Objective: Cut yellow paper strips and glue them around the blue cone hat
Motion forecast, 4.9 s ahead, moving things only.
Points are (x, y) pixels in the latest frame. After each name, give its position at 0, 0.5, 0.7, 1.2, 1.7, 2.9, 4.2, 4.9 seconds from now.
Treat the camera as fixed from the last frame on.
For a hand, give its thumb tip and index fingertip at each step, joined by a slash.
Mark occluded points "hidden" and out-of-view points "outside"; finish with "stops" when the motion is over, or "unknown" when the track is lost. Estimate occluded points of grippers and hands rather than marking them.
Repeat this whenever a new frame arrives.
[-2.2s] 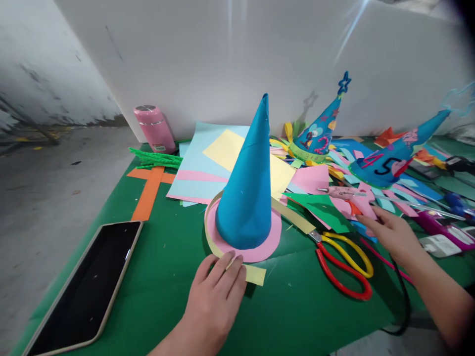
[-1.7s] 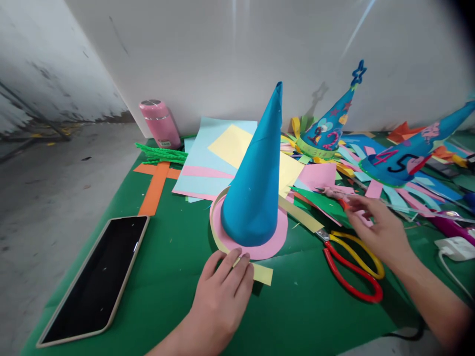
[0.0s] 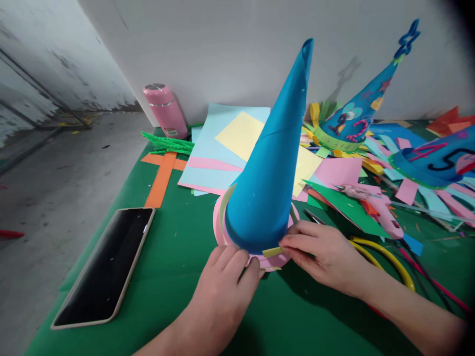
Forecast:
left hand: (258, 269)/(260, 269) (255, 271)/(258, 269) (254, 277)/(260, 267) (253, 276)/(259, 269) (254, 274)/(257, 270) (254, 273)/(264, 265) (262, 268)/(267, 273) (259, 269)/(268, 276)
right hand: (289, 251)/(278, 250) (290, 255)/(276, 252) (289, 255)/(276, 252) (289, 261)/(279, 259) (291, 262)/(280, 261) (290, 266)/(279, 264) (286, 263)/(274, 266) (285, 261)/(272, 262)

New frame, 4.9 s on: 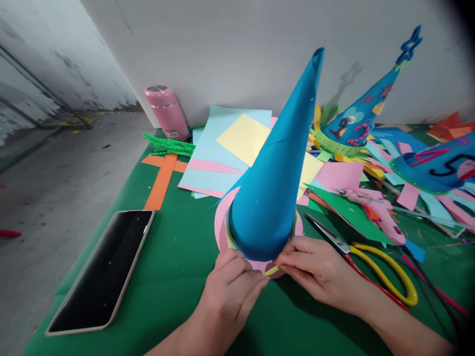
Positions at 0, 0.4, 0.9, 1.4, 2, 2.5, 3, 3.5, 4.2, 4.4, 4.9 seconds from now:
yellow paper strip: (228, 229) (227, 228) (226, 228) (225, 227) (226, 228) (226, 230) (270, 278) (267, 276) (268, 274) stops
left hand: (260, 275)/(269, 283) (259, 275)/(266, 283) (259, 273)/(265, 282) (261, 271)/(264, 277) (262, 271)/(267, 278) (264, 270)/(266, 284) (267, 271)/(267, 284) (267, 276)/(270, 266) (268, 272)/(270, 281) (268, 272)/(269, 279) (269, 273)/(272, 272)
right hand: (286, 268)/(273, 269) (287, 270)/(273, 268) (286, 271)/(274, 270) (287, 271)/(274, 271) (287, 272)/(275, 272) (287, 273)/(278, 274) (282, 279)/(278, 277) (285, 276)/(282, 279) (281, 278)/(275, 275) (281, 278)/(273, 274) (282, 276)/(271, 269)

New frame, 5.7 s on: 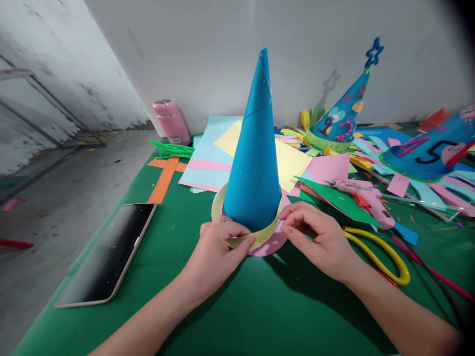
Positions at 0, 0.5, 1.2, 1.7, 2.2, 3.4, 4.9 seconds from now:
yellow paper strip: (260, 235) (259, 232) (262, 227) (256, 230) (251, 231) hidden (164, 320)
left hand: (253, 237)/(255, 251) (253, 232)/(253, 242) (255, 232)/(253, 241) (219, 216)/(219, 208) (205, 221)/(207, 219) unknown
right hand: (286, 232)/(282, 229) (278, 237)/(289, 260) (256, 240)/(260, 247) (256, 236)/(260, 244) (256, 236)/(261, 244) unknown

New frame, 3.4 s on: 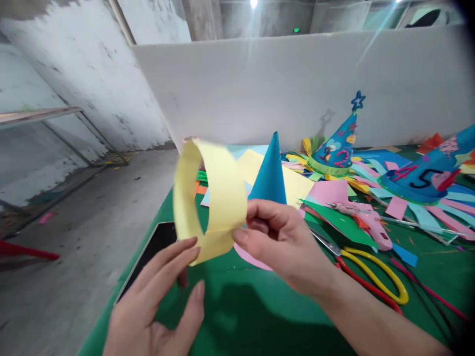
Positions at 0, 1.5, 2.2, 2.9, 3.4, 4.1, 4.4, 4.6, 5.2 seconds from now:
yellow paper strip: (212, 203) (222, 297) (228, 308) (229, 310) (230, 307) (230, 279) (232, 269) (233, 266) (222, 269)
right hand: (236, 236)/(231, 235) (249, 269)/(243, 259) (239, 296)/(249, 313) (244, 295)/(252, 313) (242, 293)/(248, 309) (247, 299)/(241, 277) (239, 300)/(231, 278) (244, 305)/(231, 281) (233, 285)/(232, 249)

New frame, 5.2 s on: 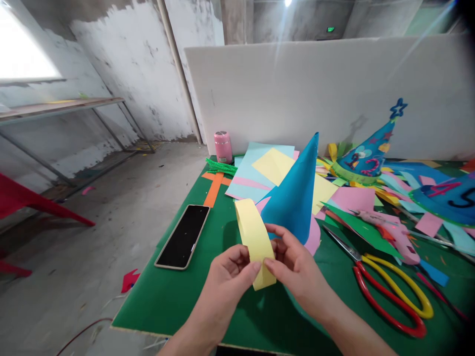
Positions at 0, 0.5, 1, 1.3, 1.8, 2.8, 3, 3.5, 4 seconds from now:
yellow paper strip: (255, 243) (254, 244) (255, 253) (253, 257) (252, 246) (217, 259) (217, 262) (233, 246) (250, 261)
left hand: (265, 258)/(265, 256) (253, 242)/(254, 256) (253, 246)/(252, 268) (252, 245)/(250, 269) (260, 275)/(265, 254) (265, 291)/(279, 274) unknown
right hand: (265, 258)/(263, 229) (258, 261)/(261, 262) (263, 264)/(264, 277) (262, 262)/(263, 279) (271, 250)/(266, 252) (266, 255)/(268, 258) (268, 256)/(269, 259) (260, 262)/(253, 255) (273, 283)/(263, 281)

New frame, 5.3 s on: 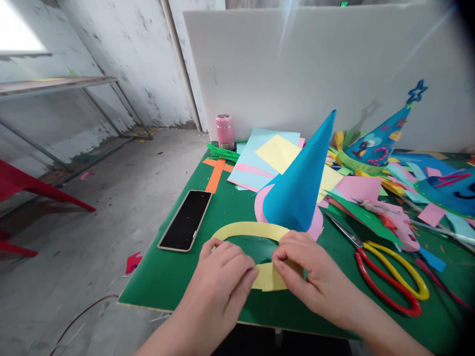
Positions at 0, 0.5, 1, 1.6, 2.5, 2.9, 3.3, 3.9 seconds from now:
yellow paper strip: (257, 256) (255, 257) (254, 238) (253, 238) (258, 235) (262, 224) (261, 227) (268, 225)
left hand: (253, 266)/(256, 283) (255, 258)/(249, 276) (243, 264)/(243, 265) (253, 267)/(252, 265) (244, 254)/(244, 250) (255, 274)/(259, 268) (241, 265)/(239, 251) (235, 273)/(232, 243)
right hand: (277, 264)/(280, 275) (278, 258)/(282, 270) (279, 243)/(274, 250) (279, 268)/(272, 268) (279, 262)/(274, 262) (267, 275)/(256, 265) (259, 279)/(247, 269) (259, 278)/(246, 271)

